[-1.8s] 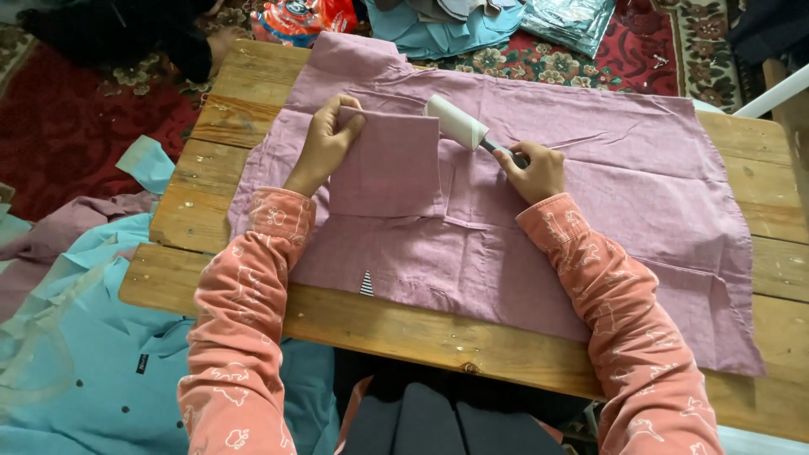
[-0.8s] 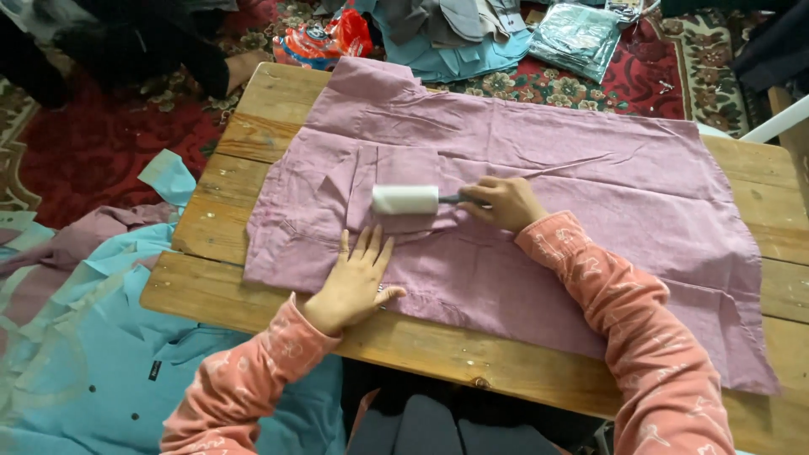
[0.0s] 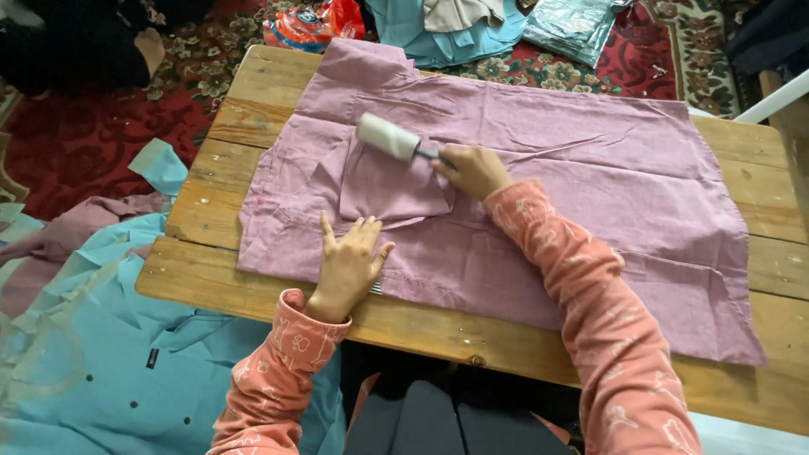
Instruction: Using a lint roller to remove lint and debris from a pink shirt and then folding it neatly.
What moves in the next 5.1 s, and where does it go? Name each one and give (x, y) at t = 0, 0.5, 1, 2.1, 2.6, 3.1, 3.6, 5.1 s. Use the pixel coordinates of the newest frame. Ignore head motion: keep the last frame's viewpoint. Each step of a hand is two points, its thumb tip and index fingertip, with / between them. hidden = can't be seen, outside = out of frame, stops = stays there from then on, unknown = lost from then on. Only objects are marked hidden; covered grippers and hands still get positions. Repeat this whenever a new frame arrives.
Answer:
pink shirt: (499, 202) (476, 201) (471, 204) (496, 249) (487, 253) (496, 230) (483, 245) (487, 272)
lint roller with gray handle: (399, 143) (574, 306) (698, 292) outside (641, 111) (779, 139) (803, 254) (690, 184)
left hand: (397, 245)/(380, 222) (390, 282)/(377, 233) (352, 291)/(358, 249) (307, 224)/(314, 182) (360, 103)/(349, 91) (294, 124)/(296, 121) (308, 130)/(305, 125) (309, 163)/(310, 149)
right hand: (434, 168)/(441, 160) (607, 369)/(610, 339) (711, 347)/(719, 373) outside (693, 163)/(683, 159) (795, 198)/(808, 187) (774, 315)/(785, 311) (755, 230)/(735, 216)

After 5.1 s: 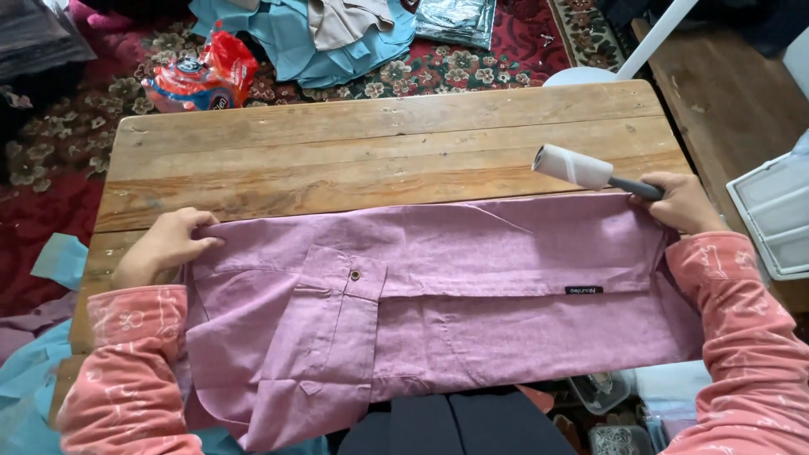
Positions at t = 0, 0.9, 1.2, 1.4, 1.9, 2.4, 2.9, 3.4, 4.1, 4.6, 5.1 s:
pink shirt: (430, 303) (432, 289) (433, 284) (426, 278) (433, 290) (437, 286) (432, 290) (433, 290) (439, 292) (430, 284) (433, 284)
lint roller with gray handle: (588, 172) (470, 252) (659, 210) (557, 229) (599, 231) (445, 213) (398, 201) (289, 254) (234, 224) (514, 221) (621, 205)
left hand: (216, 246)/(214, 230) (384, 273)/(377, 220) (382, 267)/(376, 218) (379, 265)/(373, 217) (286, 239)/(279, 203) (227, 229)/(213, 219) (211, 228)/(197, 215) (195, 222)/(195, 216) (191, 222)/(191, 219) (184, 218)/(182, 214) (301, 248)/(284, 214)
right hand: (650, 203)/(631, 193) (516, 305)/(499, 271) (658, 270)/(662, 239) (562, 290)/(563, 255) (611, 293)/(620, 255) (505, 233)/(474, 209) (458, 211)/(427, 196) (351, 230)/(315, 231) (292, 206)/(264, 208) (564, 264)/(541, 233) (645, 258)/(646, 229)

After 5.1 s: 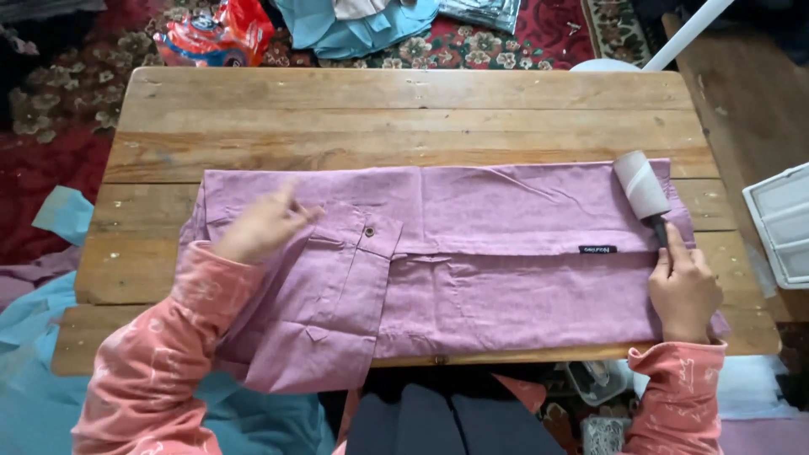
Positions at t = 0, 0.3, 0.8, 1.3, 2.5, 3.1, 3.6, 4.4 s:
lint roller with gray handle: (647, 198) (647, 197) (643, 199) (643, 195) (645, 198) (642, 197) (653, 171) (269, 225)
left hand: (320, 215)/(304, 179) (323, 182)/(315, 121) (238, 27)/(205, 2) (263, 129)/(259, 102) (241, 252)/(222, 223) (258, 231)/(239, 186) (244, 300)/(240, 264) (252, 310)/(242, 255)
right hand: (666, 254)/(670, 225) (665, 252)/(670, 222) (665, 255)/(667, 225) (663, 251)/(667, 221) (665, 252)/(670, 223) (664, 252)/(668, 224) (685, 234)/(670, 237) (343, 232)/(341, 215)

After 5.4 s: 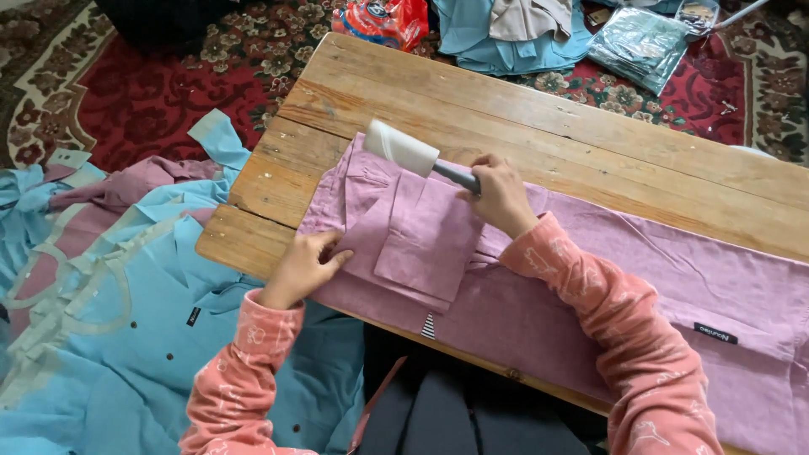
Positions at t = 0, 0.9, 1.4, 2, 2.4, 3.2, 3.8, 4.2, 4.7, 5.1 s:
pink shirt: (550, 284) (548, 279) (545, 280) (550, 282) (564, 272) (560, 284) (578, 289) (564, 283) (549, 284) (557, 282)
lint roller with gray handle: (415, 155) (428, 207) (471, 223) (785, 338) (798, 377) outside outside outside outside outside
left hand: (349, 258)/(340, 249) (338, 259)/(331, 266) (338, 258)/(331, 266) (399, 250)/(388, 227) (598, 302)/(617, 263) (799, 268)/outside outside (787, 383)/outside (800, 374)/outside (796, 367)/outside
right hand: (458, 202)/(471, 191) (467, 252)/(485, 250) (512, 279)/(525, 275) (783, 408)/(804, 397) (786, 448)/outside outside outside outside outside outside

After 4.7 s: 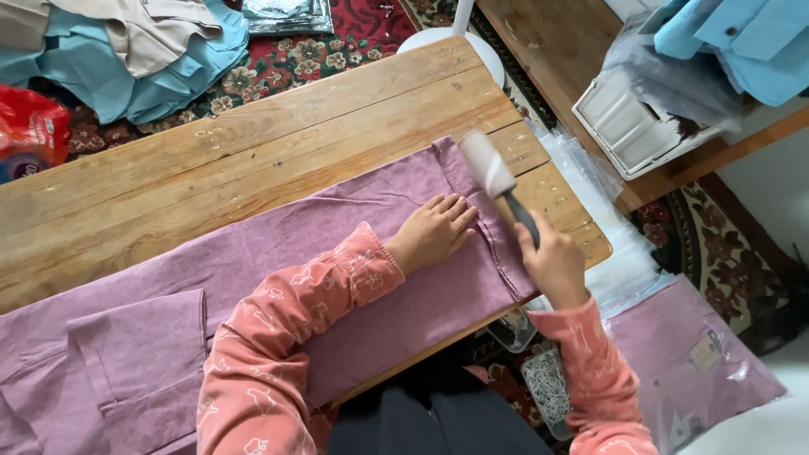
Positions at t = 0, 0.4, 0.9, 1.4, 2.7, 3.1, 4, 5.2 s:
pink shirt: (272, 310) (276, 303) (278, 296) (317, 288) (244, 339) (246, 335) (228, 337) (248, 337)
lint roller with gray handle: (497, 178) (525, 254) (567, 248) (602, 243) (494, 238) (482, 230) (468, 226) (371, 249)
left hand: (475, 232)/(475, 206) (472, 227)/(475, 200) (483, 201)/(493, 198) (521, 142)/(528, 142) (79, 431)/(72, 395) (146, 443)/(123, 454) (102, 421)/(74, 371) (76, 364)/(79, 333)
right hand: (511, 231)/(524, 218) (541, 313)/(552, 298) (575, 309)/(581, 300) (600, 306)/(600, 297) (489, 305)/(479, 292) (479, 297)/(471, 285) (467, 291)/(465, 279) (420, 282)/(414, 259)

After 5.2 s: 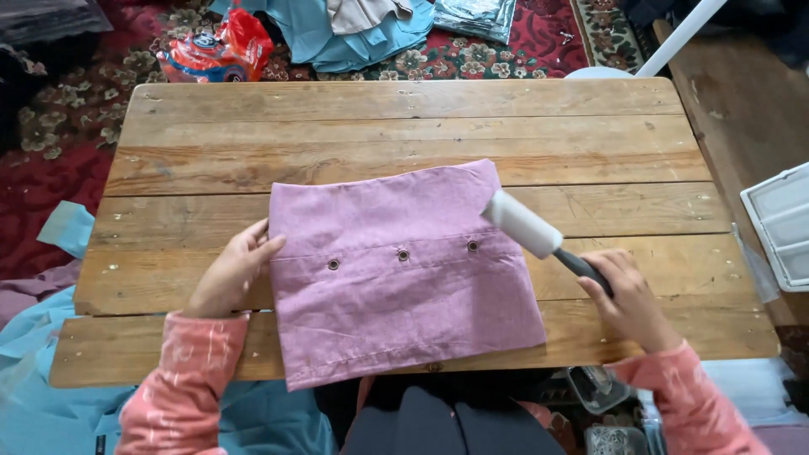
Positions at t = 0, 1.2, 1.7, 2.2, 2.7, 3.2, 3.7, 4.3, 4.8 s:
lint roller with gray handle: (537, 234) (467, 155) (409, 166) (355, 181) (317, 211) (296, 211) (386, 258) (470, 293) (395, 343)
left hand: (287, 242)/(284, 220) (286, 200)/(291, 191) (272, 193)/(286, 192) (280, 200)/(270, 183) (266, 201)/(269, 195) (244, 198)/(261, 195) (267, 212)/(264, 200) stops
right hand: (580, 280)/(580, 256) (522, 176)/(499, 162) (466, 174)/(434, 160) (423, 189)/(382, 171) (374, 200)/(339, 200) (344, 201)/(316, 197) (438, 294)/(416, 269) (496, 361)/(495, 326) (455, 381)/(446, 349)

